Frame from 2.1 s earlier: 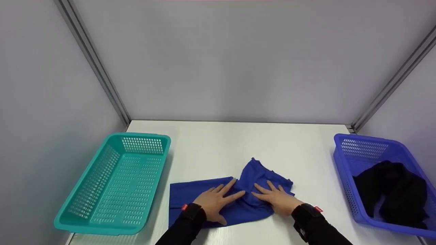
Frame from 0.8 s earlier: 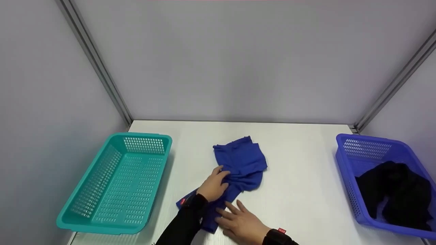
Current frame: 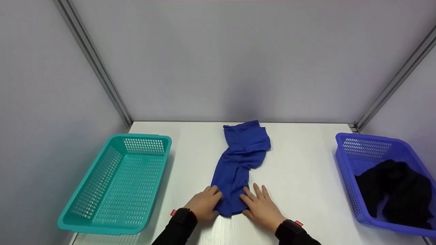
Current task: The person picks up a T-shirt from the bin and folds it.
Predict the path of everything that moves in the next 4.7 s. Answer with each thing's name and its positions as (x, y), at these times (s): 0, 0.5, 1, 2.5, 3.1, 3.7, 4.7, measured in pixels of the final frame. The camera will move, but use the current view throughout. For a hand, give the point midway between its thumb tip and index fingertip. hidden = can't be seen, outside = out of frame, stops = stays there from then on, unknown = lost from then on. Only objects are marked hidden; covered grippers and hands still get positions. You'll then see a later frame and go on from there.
blue T-shirt: (238, 165) (241, 163) (241, 163) (246, 176) stops
left hand: (218, 205) (228, 201) (230, 199) (233, 184) (229, 171) (220, 175) (224, 215)
right hand: (241, 205) (245, 205) (261, 197) (264, 185) (263, 176) (263, 176) (264, 215)

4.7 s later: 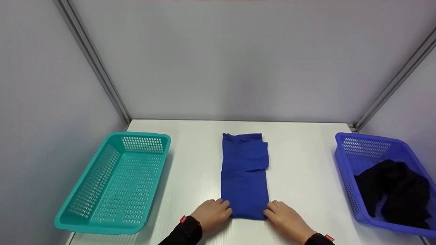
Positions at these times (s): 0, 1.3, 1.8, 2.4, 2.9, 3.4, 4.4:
blue T-shirt: (245, 177) (245, 195) (244, 200) stops
left hand: (224, 215) (220, 187) (218, 177) (220, 176) (219, 176) (220, 177) (218, 187)
right hand: (263, 215) (270, 186) (263, 176) (261, 176) (260, 179) (260, 181) (264, 194)

